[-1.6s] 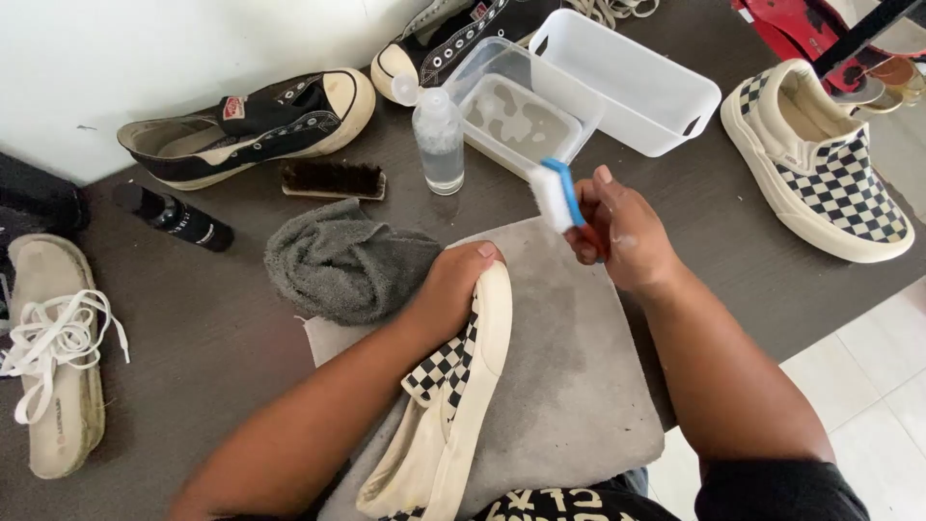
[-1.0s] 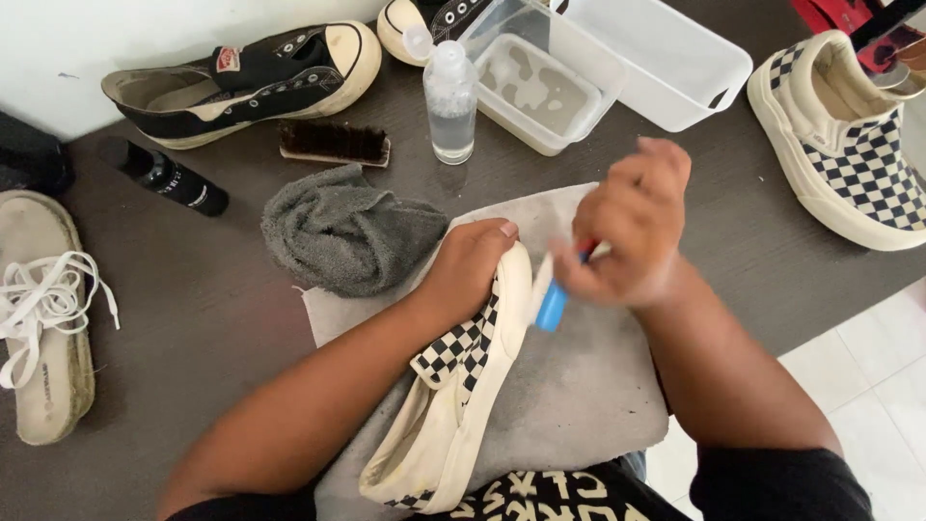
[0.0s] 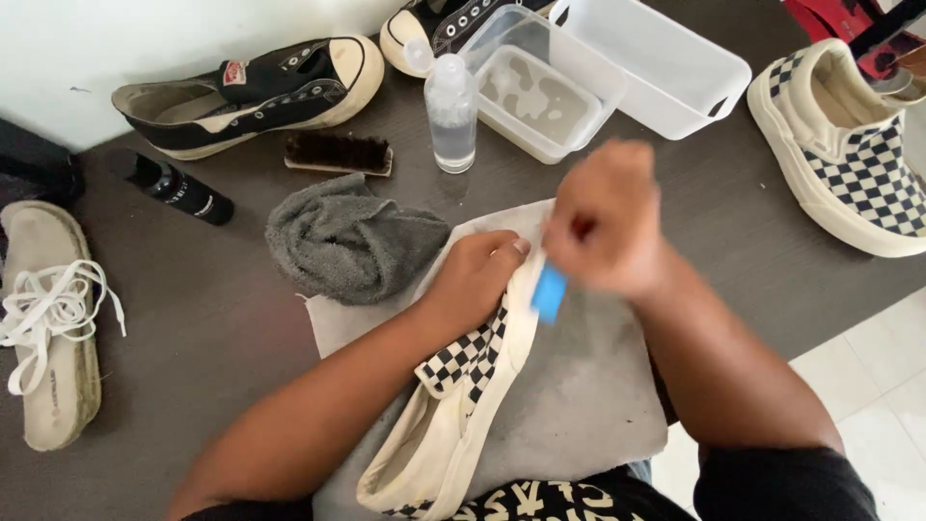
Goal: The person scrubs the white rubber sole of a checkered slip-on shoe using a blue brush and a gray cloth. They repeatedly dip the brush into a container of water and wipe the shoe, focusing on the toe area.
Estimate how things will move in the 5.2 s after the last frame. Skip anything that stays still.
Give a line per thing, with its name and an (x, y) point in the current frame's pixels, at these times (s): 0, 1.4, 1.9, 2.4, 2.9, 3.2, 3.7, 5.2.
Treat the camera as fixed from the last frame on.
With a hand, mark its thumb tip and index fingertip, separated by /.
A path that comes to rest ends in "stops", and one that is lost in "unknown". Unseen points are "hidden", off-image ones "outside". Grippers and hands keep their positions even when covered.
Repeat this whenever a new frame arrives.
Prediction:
blue and red scrub brush: (554, 275) (560, 287) (516, 420) (570, 267) (536, 405) (534, 403) (566, 294) (529, 401)
left hand: (513, 241)/(509, 276) (515, 241)/(515, 276) (516, 242)/(511, 278) (523, 244)/(492, 271) (524, 254)/(504, 284) (518, 247)/(516, 280) (519, 248)/(514, 283) (522, 258)/(527, 281)
right hand: (548, 215)/(575, 242) (571, 226)/(588, 247) (494, 371)/(516, 385) (587, 214)/(612, 227) (512, 341)/(541, 348) (520, 351)/(539, 356) (567, 232)/(583, 251) (511, 342)/(542, 355)

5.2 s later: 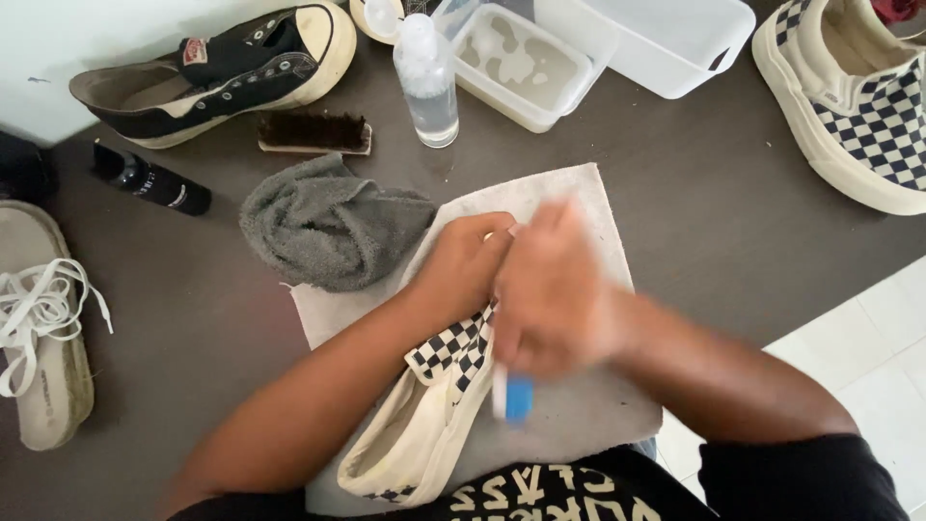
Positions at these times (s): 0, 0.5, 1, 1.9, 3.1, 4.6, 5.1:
blue and red scrub brush: (518, 385) (531, 312) (513, 367) (540, 271) (520, 404) (537, 292) (501, 401)
left hand: (510, 234)/(517, 259) (498, 234)/(510, 257) (518, 237)/(511, 269) (511, 232)/(488, 260) (514, 235)/(498, 264) (504, 228)/(504, 262) (511, 233)/(483, 260)
right hand: (497, 325)/(531, 336) (522, 238)/(557, 253) (508, 289)/(539, 307) (544, 190)/(575, 207) (493, 360)/(519, 365) (545, 216)/(571, 235) (499, 339)/(517, 354)

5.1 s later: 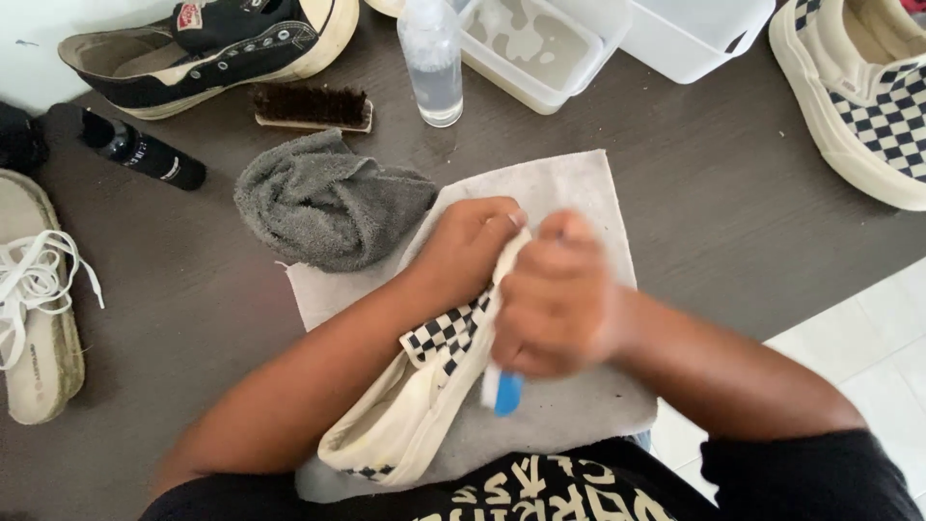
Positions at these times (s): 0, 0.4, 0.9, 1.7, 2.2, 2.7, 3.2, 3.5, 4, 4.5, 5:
checkered slip-on shoe: (441, 352) (442, 353) (441, 354) (424, 351) (429, 346) (420, 336) (424, 345) (425, 346) (436, 340) (432, 346) (427, 345)
blue and red scrub brush: (509, 382) (518, 336) (514, 329) (572, 192) (533, 247) (538, 257) (543, 267) stops
dark gray cloth: (328, 201) (328, 201) (328, 201) (328, 201) (328, 201) (300, 203) (518, 32) (503, 176) (480, 223) (486, 308) (483, 376)
left hand: (519, 215)/(489, 242) (515, 212)/(485, 240) (513, 215)/(516, 244) (485, 198)/(497, 239) (480, 188)/(505, 220) (436, 173)/(453, 199) (437, 118)/(458, 146) (470, 177)/(471, 221) (474, 207)/(475, 187) (482, 188)/(501, 222) (469, 187)/(488, 227)
right hand: (506, 321)/(523, 338) (531, 258)/(558, 273) (528, 250)/(555, 274) (596, 219)/(593, 217) (497, 262)/(499, 217) (326, 199)/(271, 140) (494, 106)/outside (533, 217)/(489, 103) (457, 263)/(432, 204) (462, 369)/(444, 315) (494, 485)/(436, 426)

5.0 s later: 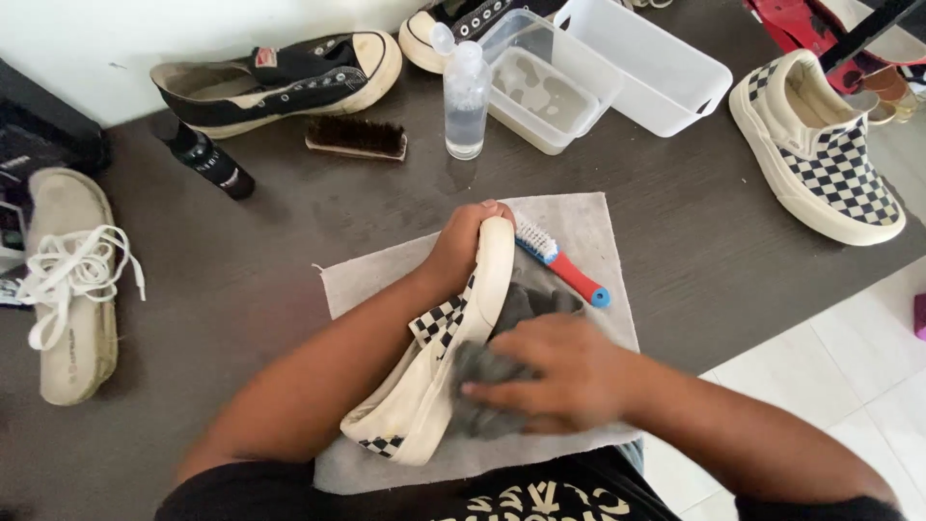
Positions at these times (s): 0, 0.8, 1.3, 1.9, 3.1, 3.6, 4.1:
blue and red scrub brush: (558, 262) (558, 262) (558, 262) (558, 262) (554, 256) (640, 160) (562, 56)
dark gray cloth: (503, 362) (491, 340) (570, 238) (326, 120) (373, 181) stops
left hand: (491, 205)/(506, 239) (487, 202)/(506, 237) (497, 211)/(497, 239) (490, 235)/(477, 240) (501, 200)/(519, 231) (504, 202)/(519, 238) (505, 205)/(516, 242)
right hand: (523, 436)/(468, 395) (474, 378)/(447, 357) (582, 289)/(542, 215) (321, 113)/(307, 39) (558, 274)/(570, 253) (641, 182)/(661, 167) (576, 84)/(587, 74)

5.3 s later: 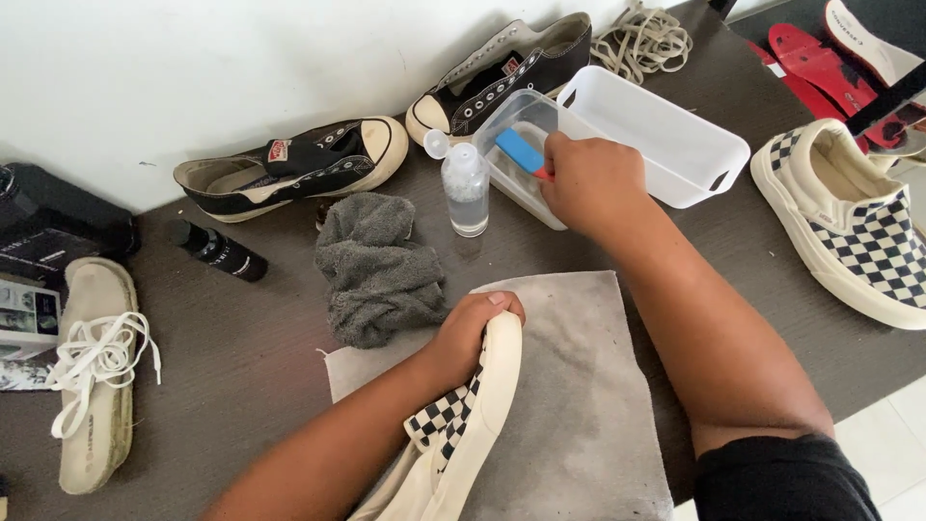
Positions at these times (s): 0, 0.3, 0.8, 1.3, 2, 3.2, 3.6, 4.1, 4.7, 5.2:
blue and red scrub brush: (535, 165) (535, 164) (535, 165) (535, 165) (535, 165) (551, 150) (574, 131) (579, 135) (573, 140) (572, 142)
right hand: (550, 179)/(560, 173) (551, 179)/(561, 172) (550, 178)/(560, 172) (551, 177)/(561, 172) (552, 176)/(561, 174) (567, 163)/(579, 158) (590, 158)/(601, 148) (591, 165)/(602, 156) (590, 167)/(599, 163) (591, 166)/(597, 165)

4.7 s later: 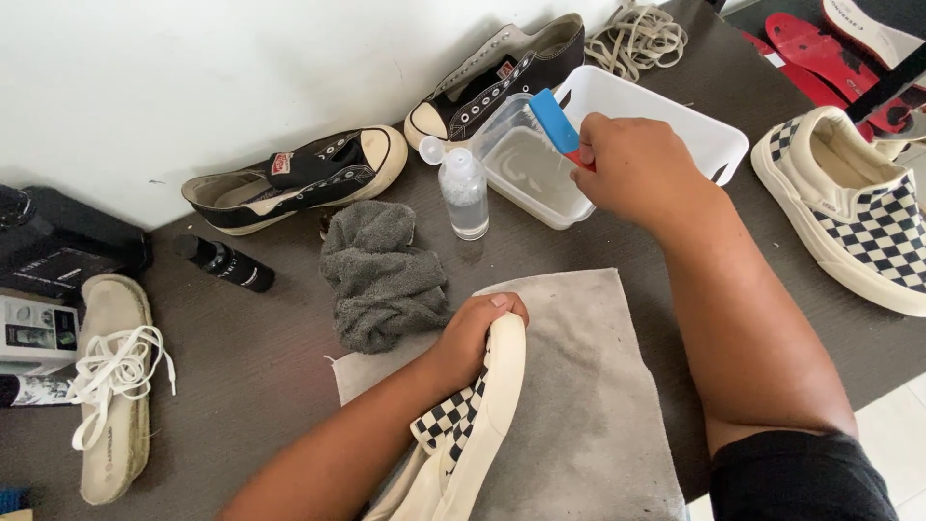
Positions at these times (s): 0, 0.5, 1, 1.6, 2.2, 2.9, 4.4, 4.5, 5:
blue and red scrub brush: (567, 140) (566, 143) (567, 143) (565, 149) (565, 155) (558, 163) (554, 163) (558, 149) (560, 148)
right hand: (586, 166)/(594, 162) (586, 165)/(593, 164) (580, 171)/(565, 110) (578, 173)/(565, 129) (578, 181)/(560, 134) (577, 176)/(555, 136) (566, 174)/(553, 131) (569, 175)/(554, 106) (572, 176)/(557, 106)

